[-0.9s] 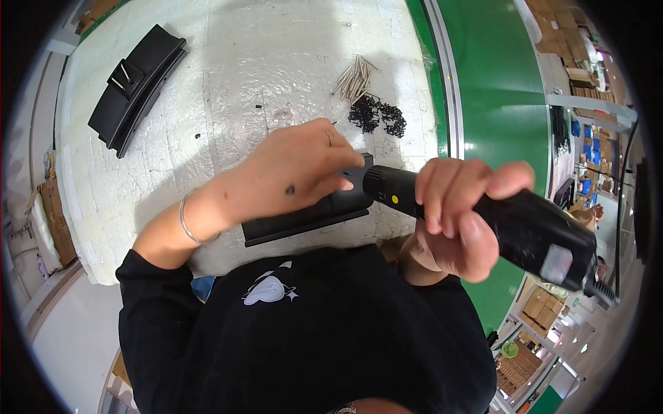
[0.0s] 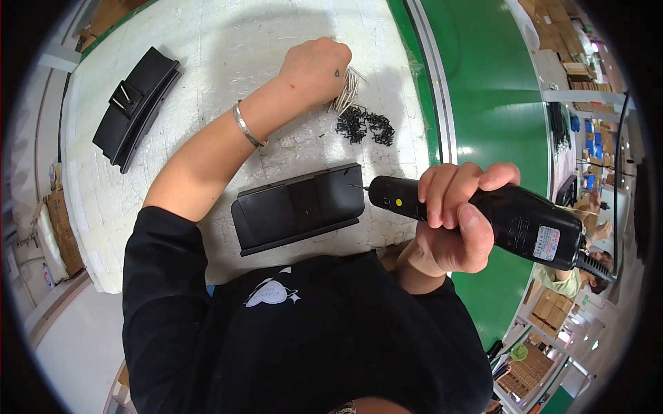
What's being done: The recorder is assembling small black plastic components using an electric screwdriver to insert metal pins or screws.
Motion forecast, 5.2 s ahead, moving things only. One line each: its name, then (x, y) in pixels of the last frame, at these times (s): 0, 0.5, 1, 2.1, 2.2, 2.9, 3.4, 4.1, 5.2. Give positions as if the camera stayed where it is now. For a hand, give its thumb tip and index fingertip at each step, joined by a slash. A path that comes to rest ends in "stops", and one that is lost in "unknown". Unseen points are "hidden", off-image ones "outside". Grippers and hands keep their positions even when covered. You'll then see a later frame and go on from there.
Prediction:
black electric screwdriver: (482, 212) (487, 218) (428, 222) (384, 221) (383, 220) (383, 223) (381, 223) (375, 218) (388, 214)
silver metal pin: hidden (331, 122) (286, 186) (288, 190) stops
left hand: (340, 72)/(331, 69) (320, 130)/(321, 126) (274, 199)/(276, 189) (284, 201)/(283, 193) (284, 201)/(283, 193) (285, 193)/(284, 188) stops
right hand: (465, 214)/(492, 174) (480, 216)/(509, 172) (405, 231)/(454, 178) (374, 242)/(396, 178) (373, 240)/(395, 177) (370, 243)/(392, 183) (375, 244)/(395, 179) (368, 236)/(387, 170) (365, 229)/(410, 172)

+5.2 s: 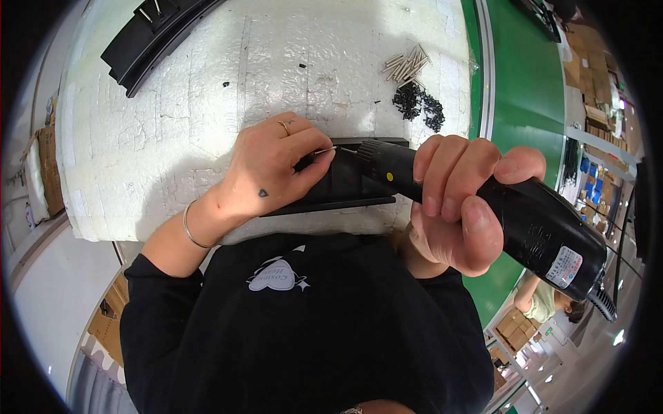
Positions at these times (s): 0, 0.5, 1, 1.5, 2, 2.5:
black electric screwdriver: (487, 204) (485, 204) (479, 201) (459, 211) (454, 201) (445, 192)
left hand: (324, 155)/(323, 150) (324, 153)/(324, 149) (324, 152)/(324, 148) (326, 157)/(320, 154) (329, 161)/(320, 158) (328, 163)/(315, 165)
right hand: (453, 213)/(520, 169) (453, 215)/(512, 163) (456, 214)/(500, 147) (384, 223)/(450, 152) (404, 217)/(469, 158) (391, 216)/(451, 163)

